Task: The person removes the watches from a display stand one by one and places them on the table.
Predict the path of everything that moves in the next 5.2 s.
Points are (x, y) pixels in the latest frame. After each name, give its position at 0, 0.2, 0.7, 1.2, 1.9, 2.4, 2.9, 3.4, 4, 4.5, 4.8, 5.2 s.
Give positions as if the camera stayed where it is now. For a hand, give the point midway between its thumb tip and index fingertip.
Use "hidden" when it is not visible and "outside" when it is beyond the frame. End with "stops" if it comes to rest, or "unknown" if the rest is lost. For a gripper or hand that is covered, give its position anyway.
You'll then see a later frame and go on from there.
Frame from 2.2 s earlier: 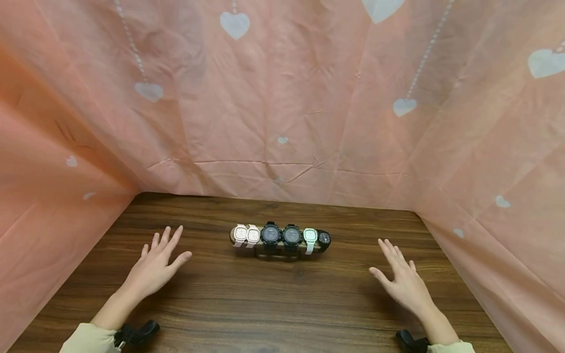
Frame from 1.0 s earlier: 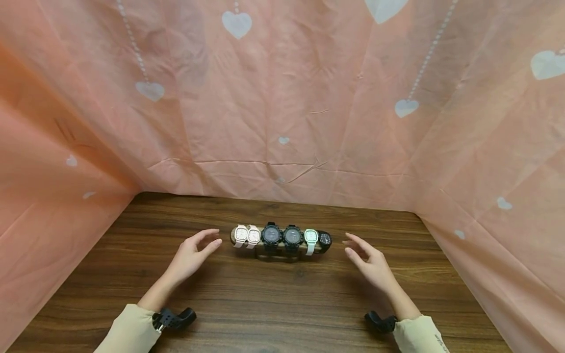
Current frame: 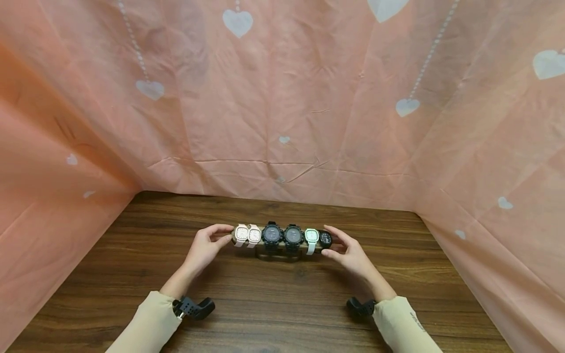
small black square-faced watch: (326, 239) (326, 240) (326, 238) (326, 238) (326, 238) (328, 238) (333, 241) (339, 245) (339, 251) (331, 256) (324, 260) (314, 266)
right hand: (329, 239) (327, 238) (325, 238) (323, 240) (326, 239) (329, 239) (334, 241) (340, 246) (340, 252) (332, 257) (325, 261) (315, 267)

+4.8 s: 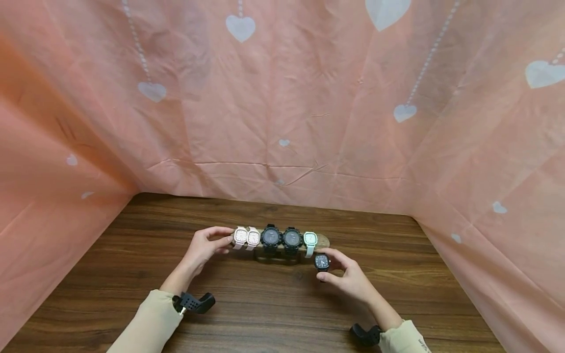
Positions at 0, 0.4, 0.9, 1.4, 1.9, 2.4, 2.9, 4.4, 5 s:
small black square-faced watch: (322, 262) (313, 268) (300, 274) (292, 281) (288, 288) (288, 293) (289, 295) stops
right hand: (323, 263) (314, 269) (302, 276) (292, 282) (287, 291) (286, 296) (287, 296) (319, 259) (324, 243)

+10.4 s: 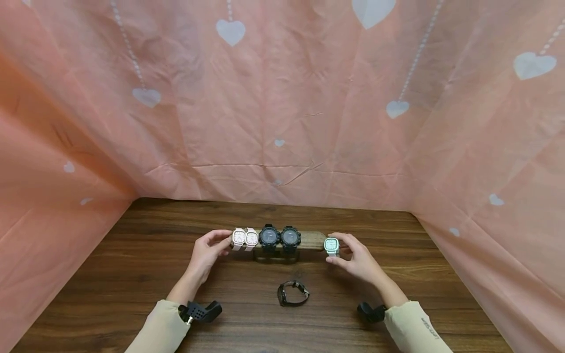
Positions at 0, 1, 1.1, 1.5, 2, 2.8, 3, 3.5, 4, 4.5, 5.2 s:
mint green digital watch: (331, 245) (330, 258) (330, 260) (328, 266) (326, 274) (321, 286) (322, 290) (323, 292) stops
right hand: (333, 248) (332, 260) (331, 262) (329, 268) (328, 276) (324, 288) (323, 292) (323, 294) (327, 277) (328, 261) (320, 242)

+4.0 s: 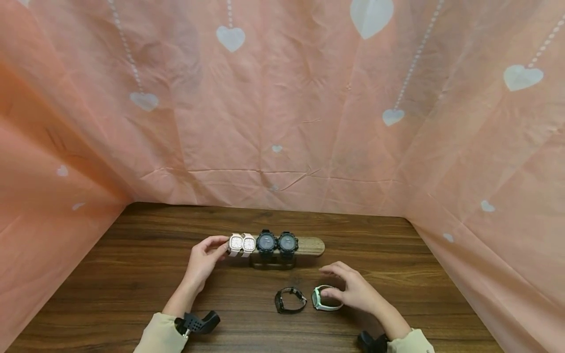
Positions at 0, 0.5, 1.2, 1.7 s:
right hand: (325, 283) (326, 266) (318, 247) (310, 241)

